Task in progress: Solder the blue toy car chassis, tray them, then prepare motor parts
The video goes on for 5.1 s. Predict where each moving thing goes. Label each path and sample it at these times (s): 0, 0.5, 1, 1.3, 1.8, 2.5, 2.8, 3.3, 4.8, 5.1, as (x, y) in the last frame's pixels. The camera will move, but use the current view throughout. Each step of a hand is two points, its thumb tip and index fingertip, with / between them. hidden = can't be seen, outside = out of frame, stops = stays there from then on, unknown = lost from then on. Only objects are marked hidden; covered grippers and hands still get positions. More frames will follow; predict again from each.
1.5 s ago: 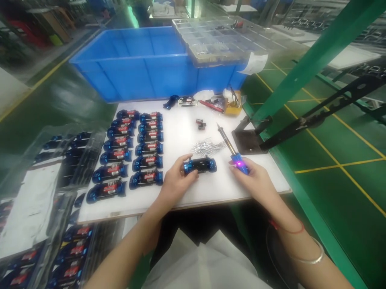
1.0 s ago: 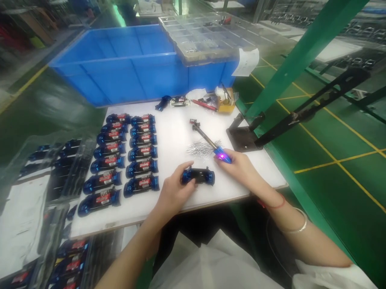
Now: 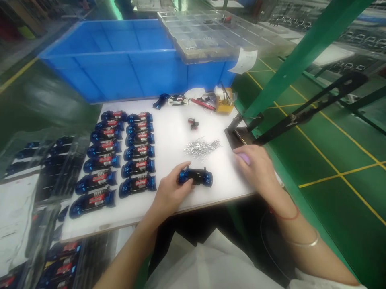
right hand: (236, 155)/(232, 152) (209, 156)/(207, 159) (214, 163)/(213, 166) (207, 178)/(204, 180) (201, 179)/(196, 180) (201, 183)/(199, 187) (204, 183)/(198, 189) (204, 184)/(196, 187) stops

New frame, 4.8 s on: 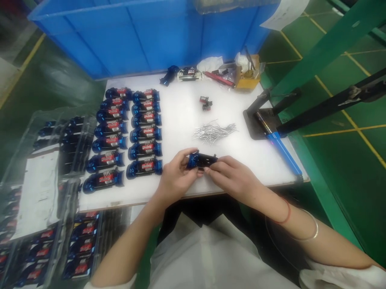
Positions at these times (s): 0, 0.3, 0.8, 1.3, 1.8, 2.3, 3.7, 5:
blue soldering iron: (276, 140) (276, 140) (276, 140) (276, 140) (274, 139) (276, 170) (258, 174) (249, 147)
blue toy car chassis: (202, 161) (201, 160) (218, 178) (221, 176) (214, 152) (211, 149) (211, 150) (230, 168)
left hand: (199, 169)/(197, 150) (199, 166)/(195, 150) (214, 185)/(222, 176) (215, 179)/(223, 177) (212, 152)/(212, 151) (211, 149)/(212, 149) (212, 149)/(215, 149) (224, 186)/(232, 184)
right hand: (211, 172)/(206, 173) (211, 171)/(205, 172) (228, 176)/(226, 180) (233, 176)/(233, 172) (278, 151)/(279, 150) (285, 184)/(283, 182) (268, 188)/(262, 174) (240, 162)/(246, 164)

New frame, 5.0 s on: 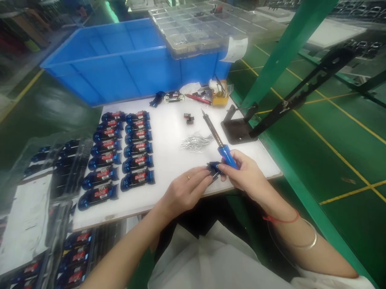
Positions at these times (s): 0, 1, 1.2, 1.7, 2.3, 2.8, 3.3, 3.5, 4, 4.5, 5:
blue soldering iron: (224, 150) (184, 115) (183, 117) (189, 116) (215, 128) (233, 148) (221, 158) (215, 163) (221, 165) (221, 165) (217, 159)
blue toy car chassis: (211, 169) (190, 163) (191, 164) (191, 164) (190, 163) (193, 166) (204, 167) (201, 168) (206, 169) (207, 169) (206, 178)
small black and red motor part: (191, 121) hidden hidden hidden hidden (227, 154) (213, 165) (207, 168) (211, 168) (212, 168) (208, 174)
left hand: (207, 185)/(215, 183) (185, 168)/(182, 155) (187, 170)/(184, 157) (186, 169)/(184, 156) (186, 168)/(183, 154) (189, 169)/(186, 155) (201, 173)/(197, 156) (202, 174)/(201, 156) (206, 179)/(207, 157) (207, 182)/(207, 157) (204, 179)/(198, 168)
right hand: (216, 163)/(224, 165) (189, 124)/(186, 123) (188, 126)/(186, 123) (191, 124)/(189, 119) (212, 138)/(214, 140) (228, 156)/(226, 153) (216, 166)/(215, 164) (211, 169)/(211, 169) (215, 170)/(215, 170) (214, 169)/(214, 169) (208, 174)/(208, 173)

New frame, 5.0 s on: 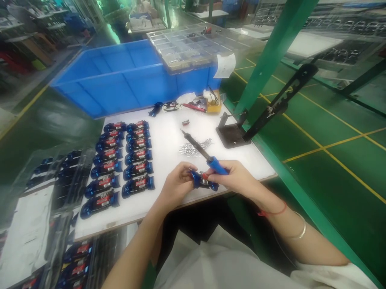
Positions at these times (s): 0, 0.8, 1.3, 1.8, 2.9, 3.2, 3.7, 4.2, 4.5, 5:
blue soldering iron: (212, 162) (218, 153) (216, 150) (211, 146) (235, 187) (234, 186) (235, 186) (237, 184) stops
blue toy car chassis: (203, 181) (197, 164) (198, 169) (196, 166) (194, 160) stops
left hand: (202, 182)/(196, 172) (200, 166)/(201, 162) (199, 169)/(197, 166) (197, 167)/(194, 157) (194, 164)/(192, 154) stops
right hand: (205, 177)/(205, 177) (207, 167)/(208, 165) (208, 163)/(207, 161) (205, 158)/(203, 155) (241, 193)/(233, 189) (241, 192)/(233, 189) (240, 191)/(234, 192) (243, 190)/(236, 188) (241, 189)/(236, 189) (241, 187)/(236, 193)

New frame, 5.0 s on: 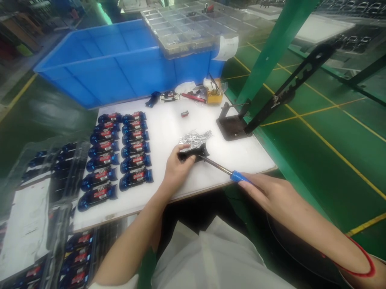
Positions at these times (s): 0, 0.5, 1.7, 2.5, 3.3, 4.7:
blue soldering iron: (235, 176) (247, 165) (221, 147) (222, 147) (222, 146) (222, 154)
blue toy car chassis: (194, 152) (193, 153) (208, 169) (207, 167) (208, 166) (151, 127)
small black and red motor part: hidden hidden (209, 168) hidden (208, 164) (152, 127)
left hand: (193, 156)/(189, 146) (191, 155)/(188, 146) (204, 176)/(207, 161) (207, 168)/(202, 156) (203, 173)/(208, 155) (144, 132)/(138, 117)
right hand: (241, 180)/(236, 185) (253, 171)/(248, 179) (217, 154)/(220, 162) (215, 156)/(228, 163) (216, 157)/(221, 162) (214, 162)/(216, 164)

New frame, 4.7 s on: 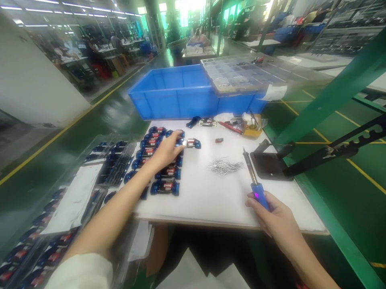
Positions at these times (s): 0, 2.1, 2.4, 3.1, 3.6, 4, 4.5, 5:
blue soldering iron: (257, 189) hidden hidden (274, 206) (261, 181) (236, 169) (244, 173) (290, 181)
blue toy car chassis: (193, 122) (235, 189) (222, 188) (220, 179) (208, 178) (202, 180) stops
left hand: (184, 147)/(182, 133) (228, 201)/(226, 175) (218, 196)/(217, 178) (219, 186)/(214, 170) (208, 182)/(201, 168) (203, 184)/(194, 170) stops

